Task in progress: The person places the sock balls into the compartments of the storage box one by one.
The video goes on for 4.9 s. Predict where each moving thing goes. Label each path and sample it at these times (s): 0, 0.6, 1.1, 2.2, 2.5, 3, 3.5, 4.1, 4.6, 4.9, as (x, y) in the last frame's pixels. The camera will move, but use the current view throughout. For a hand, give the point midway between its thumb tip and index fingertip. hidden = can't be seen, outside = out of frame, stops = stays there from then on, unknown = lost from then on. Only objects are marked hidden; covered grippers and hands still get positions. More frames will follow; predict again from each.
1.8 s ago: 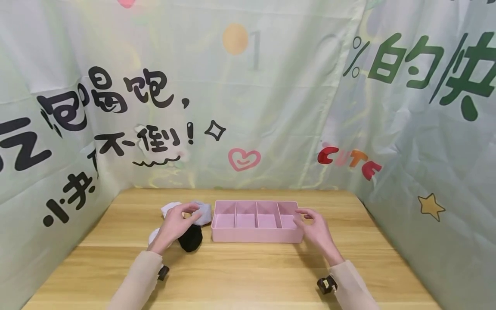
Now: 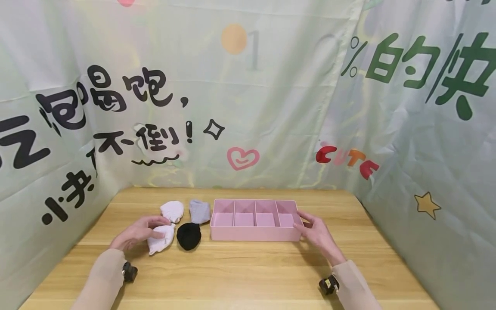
white sock ball: (161, 239) (162, 234) (166, 230) (191, 217) (195, 213) (201, 215) (208, 211) (219, 211) (223, 212) (223, 213)
left hand: (171, 232) (171, 227) (175, 221) (199, 208) (202, 203) (208, 204) (214, 202) (226, 202) (231, 203) (232, 204)

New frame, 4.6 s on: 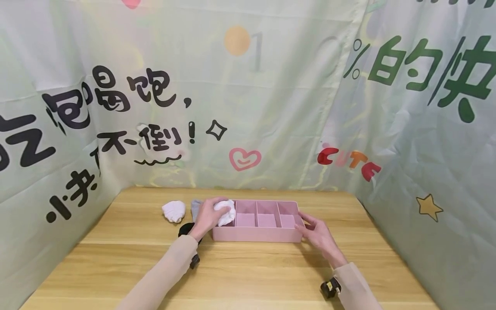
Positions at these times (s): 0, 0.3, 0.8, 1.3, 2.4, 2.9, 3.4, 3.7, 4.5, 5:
black sock ball: (186, 231) (186, 231) (186, 231) (186, 231) (186, 231) (191, 238) (191, 240) (190, 236) (198, 222) (204, 210)
left hand: (233, 204) (233, 204) (229, 199) (219, 199) (200, 223) (202, 229) (201, 232) (200, 229) (204, 215) (207, 202)

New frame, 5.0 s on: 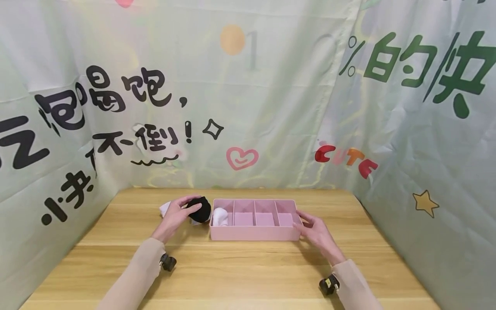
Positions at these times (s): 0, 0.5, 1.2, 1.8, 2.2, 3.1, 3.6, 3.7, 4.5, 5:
black sock ball: (199, 210) (205, 204) (220, 203) (232, 204) (236, 204) (239, 208) (240, 210) (241, 211) stops
left hand: (205, 201) (210, 195) (222, 196) (236, 197) (239, 196) (242, 201) (244, 202) (245, 202) (240, 199) (230, 197)

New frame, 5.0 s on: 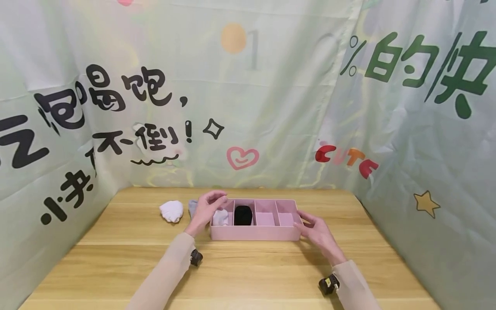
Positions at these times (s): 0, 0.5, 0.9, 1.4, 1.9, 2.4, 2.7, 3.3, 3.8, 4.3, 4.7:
white sock ball: (171, 211) (171, 211) (171, 211) (171, 211) (171, 211) (171, 211) (171, 211) (170, 213) (171, 214) (172, 205) (178, 200)
left hand: (230, 197) (213, 199) (205, 204) (192, 202) (178, 199) (167, 201) (170, 203) (176, 207) (175, 209) (178, 198) (188, 194)

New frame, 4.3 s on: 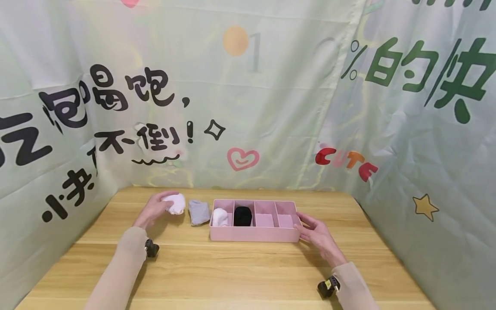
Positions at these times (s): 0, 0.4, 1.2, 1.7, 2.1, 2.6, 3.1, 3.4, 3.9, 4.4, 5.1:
white sock ball: (174, 204) (181, 198) (209, 204) (222, 204) (234, 207) (247, 208) (257, 209) (261, 210) (264, 218) stops
left hand: (178, 198) (188, 194) (216, 201) (229, 202) (239, 206) (252, 206) (263, 206) (268, 208) (271, 213) (265, 208) (243, 205)

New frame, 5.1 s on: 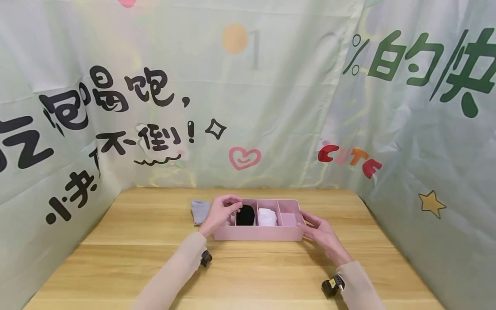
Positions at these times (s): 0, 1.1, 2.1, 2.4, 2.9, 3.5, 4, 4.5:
left hand: (246, 204) (220, 205) (203, 205) (203, 206) (205, 208) (208, 212) (205, 206) (204, 197)

